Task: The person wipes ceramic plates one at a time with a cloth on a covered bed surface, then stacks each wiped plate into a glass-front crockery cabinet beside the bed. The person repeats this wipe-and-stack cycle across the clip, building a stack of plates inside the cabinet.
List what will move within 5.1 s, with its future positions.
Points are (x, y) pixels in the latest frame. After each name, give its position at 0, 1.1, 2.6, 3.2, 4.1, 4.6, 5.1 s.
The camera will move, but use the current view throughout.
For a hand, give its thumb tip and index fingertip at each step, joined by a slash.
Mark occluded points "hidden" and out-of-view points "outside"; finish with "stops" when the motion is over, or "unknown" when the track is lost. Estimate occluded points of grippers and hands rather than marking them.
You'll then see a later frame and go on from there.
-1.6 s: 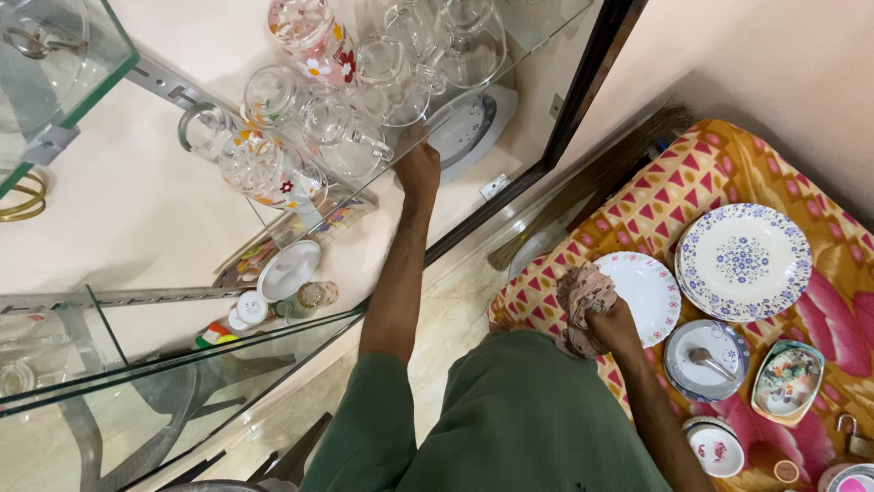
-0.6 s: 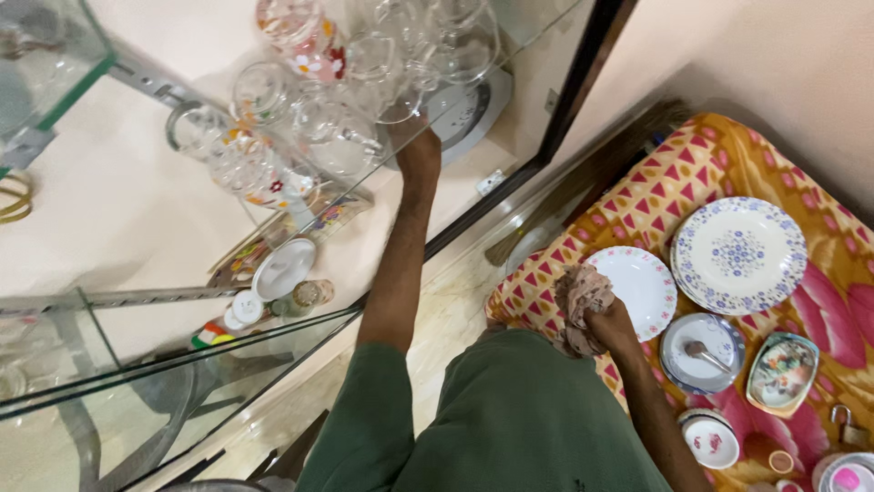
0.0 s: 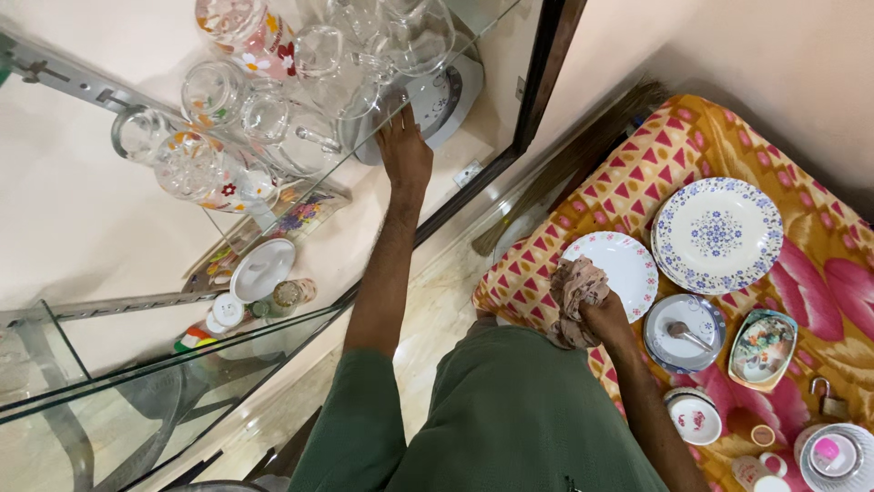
pinkish-brown cloth: (575, 295) (678, 358) (702, 336) (722, 378) (697, 275) (692, 249) (588, 305)
grey-rimmed plate: (421, 104) (407, 116) stops
blue floral plate: (718, 234) (718, 234) (716, 239) (713, 245) (652, 273) (642, 305) (612, 277)
left hand: (417, 131)/(403, 99) (623, 242)/(616, 240) (652, 232)/(636, 228) (647, 205)/(636, 201) (548, 239)/(564, 258) (549, 259)/(551, 259) (511, 243)/(524, 252)
right hand: (582, 303)/(578, 285) (678, 370)/(684, 354) (702, 345)/(705, 336) (723, 382)/(726, 367) (659, 313)/(692, 269) (658, 270)/(676, 249) (585, 325)/(584, 303)

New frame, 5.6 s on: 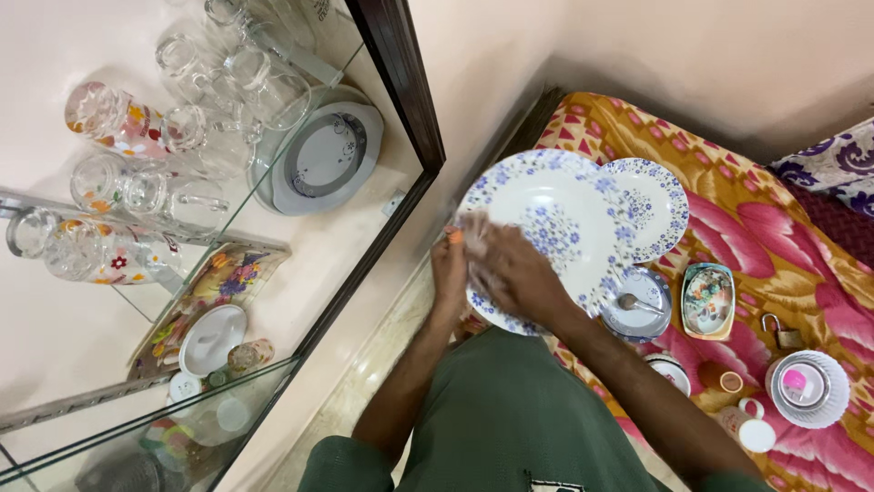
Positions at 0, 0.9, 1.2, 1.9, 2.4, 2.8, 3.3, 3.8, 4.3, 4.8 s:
pinkish-brown cloth: (481, 250) (511, 288) (569, 194) (541, 259) (522, 297) (512, 292) (499, 285) (478, 275) (480, 280) (489, 286)
blue floral plate: (544, 241) (502, 216) (528, 239) (467, 251) (375, 204) (362, 152) (368, 143) (355, 138) stops
left hand: (454, 232)/(471, 254) (422, 230)/(444, 241) (456, 238)/(470, 254) (398, 260)/(414, 266) (330, 233)/(323, 219) (321, 173)/(316, 155) (328, 159)/(320, 146) (309, 174)/(302, 135) (303, 174)/(287, 141) (311, 182)/(306, 173)
right hand: (489, 277)/(470, 250) (512, 308)/(495, 286) (550, 216)/(553, 187) (534, 274)/(536, 254) (515, 293)/(515, 271) (503, 285)/(505, 264) (491, 281)/(494, 262) (472, 273)/(477, 254) (472, 274)/(478, 257) (482, 279)/(488, 260)

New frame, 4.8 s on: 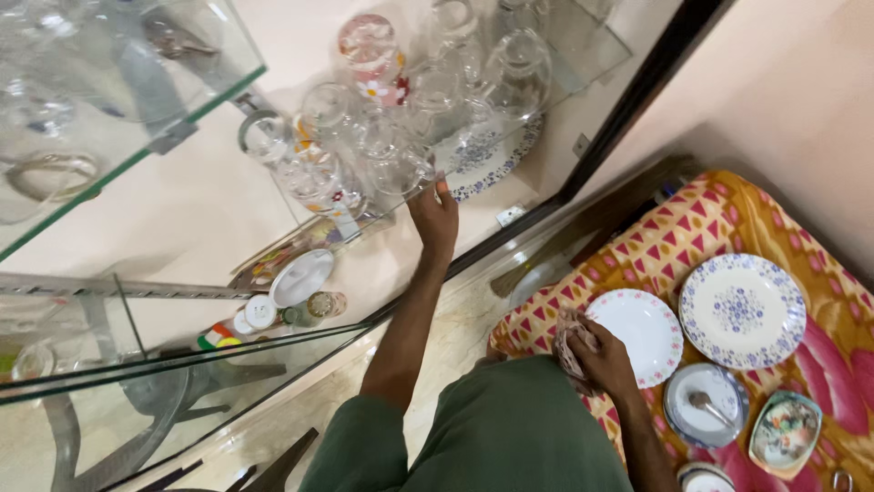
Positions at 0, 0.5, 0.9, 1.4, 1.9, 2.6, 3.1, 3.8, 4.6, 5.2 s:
pinkish-brown cloth: (572, 344) (615, 361) (679, 422) (720, 417) (742, 383) (742, 376) (743, 392) (728, 402) (640, 303) (626, 298)
blue floral plate: (481, 148) (498, 152) stops
blue floral plate: (742, 310) (742, 310) (742, 310) (742, 310) (730, 308) (723, 311) (730, 299) (670, 309) (654, 285) (663, 276)
left hand: (443, 178)/(441, 168) (590, 295)/(605, 289) (673, 333)/(672, 336) (700, 322)/(689, 325) (694, 286)/(679, 276) (682, 282)/(671, 273) (696, 262)/(685, 256) (634, 267)/(620, 265) (561, 262)/(567, 272) (557, 248)/(564, 247)
right hand: (570, 337)/(578, 318) (617, 352)/(626, 335) (689, 409)/(697, 397) (729, 402)/(730, 393) (746, 371)/(746, 365) (747, 364)/(743, 363) (756, 378)/(752, 374) (751, 394)/(751, 383) (612, 351)/(608, 322) (609, 344)/(602, 314)

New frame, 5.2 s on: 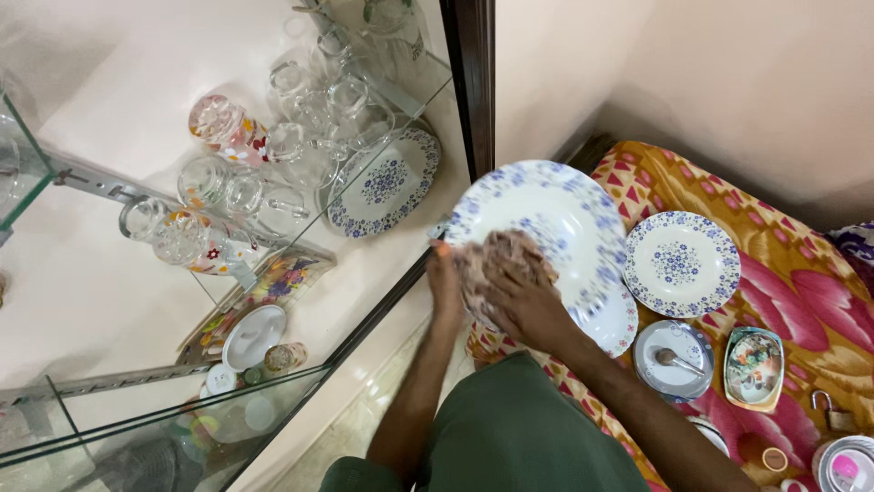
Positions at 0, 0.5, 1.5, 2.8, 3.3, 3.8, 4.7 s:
pinkish-brown cloth: (497, 271) (573, 222) (503, 305) (526, 310) (523, 313) (511, 313) (528, 322)
blue floral plate: (535, 246) (548, 270) (521, 270) (403, 198) (416, 176) (406, 177) (394, 170)
left hand: (437, 243)/(456, 242) (463, 253)/(475, 258) (443, 266)/(456, 284) (376, 210)/(371, 194) (388, 191)/(389, 173) (384, 183)/(373, 160) (433, 204)/(427, 177)
right hand: (490, 314)/(483, 290) (526, 259)/(527, 235) (504, 351)/(490, 319) (547, 335)/(528, 310) (541, 337)/(523, 309) (520, 332)/(512, 305) (532, 338)/(528, 312)

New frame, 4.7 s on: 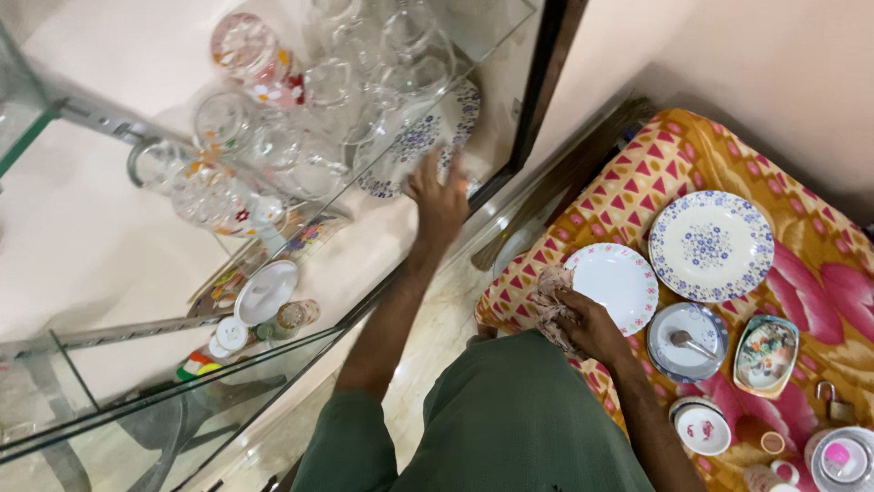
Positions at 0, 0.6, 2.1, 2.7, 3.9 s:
pinkish-brown cloth: (552, 303) (647, 324) (691, 314) (691, 332) (869, 283)
blue floral plate: (710, 245) (710, 245) (679, 243) (679, 239) (729, 316)
left hand: (462, 173)/(460, 143) (607, 265)/(615, 260) (646, 211)/(644, 206) (664, 191)/(653, 190) (672, 256)/(665, 260)
right hand: (555, 320)/(553, 292) (644, 334)/(660, 314) (683, 326)/(697, 309) (684, 335)/(703, 323) (817, 284)/outside

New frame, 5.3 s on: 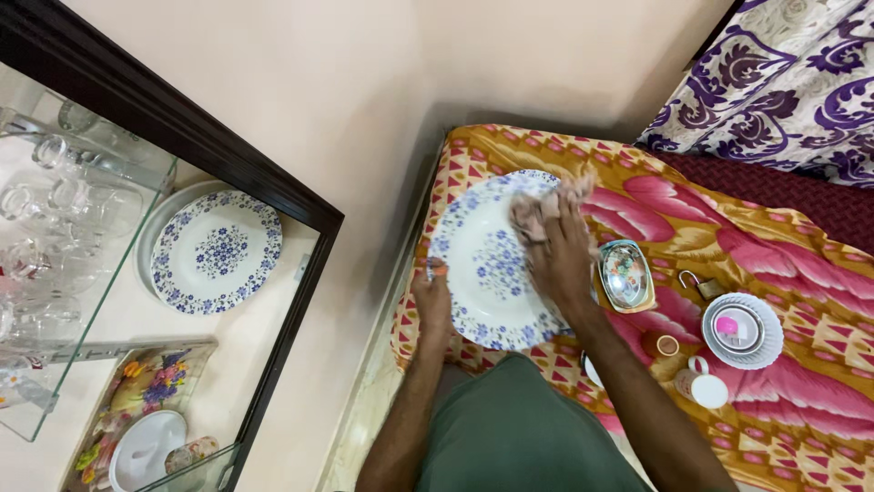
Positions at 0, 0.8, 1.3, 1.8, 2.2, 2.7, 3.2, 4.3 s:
pinkish-brown cloth: (546, 213) (485, 232) (422, 242) (436, 348) (422, 356) (403, 361) stops
blue floral plate: (508, 264) (468, 285) (401, 295) (329, 320) (235, 303) (234, 259) (238, 251) (215, 253)
left hand: (439, 259)/(447, 279) (398, 299)/(412, 295) (331, 326)/(354, 318) (284, 349)/(296, 349) (210, 336)/(197, 319) (215, 292)/(203, 266) (217, 282)/(205, 258) (230, 287)/(210, 261)
right hand: (534, 242)/(542, 202) (482, 268)/(477, 242) (426, 271)/(416, 245) (434, 346)/(428, 324) (413, 349)/(414, 325) (397, 354)/(397, 332) stops

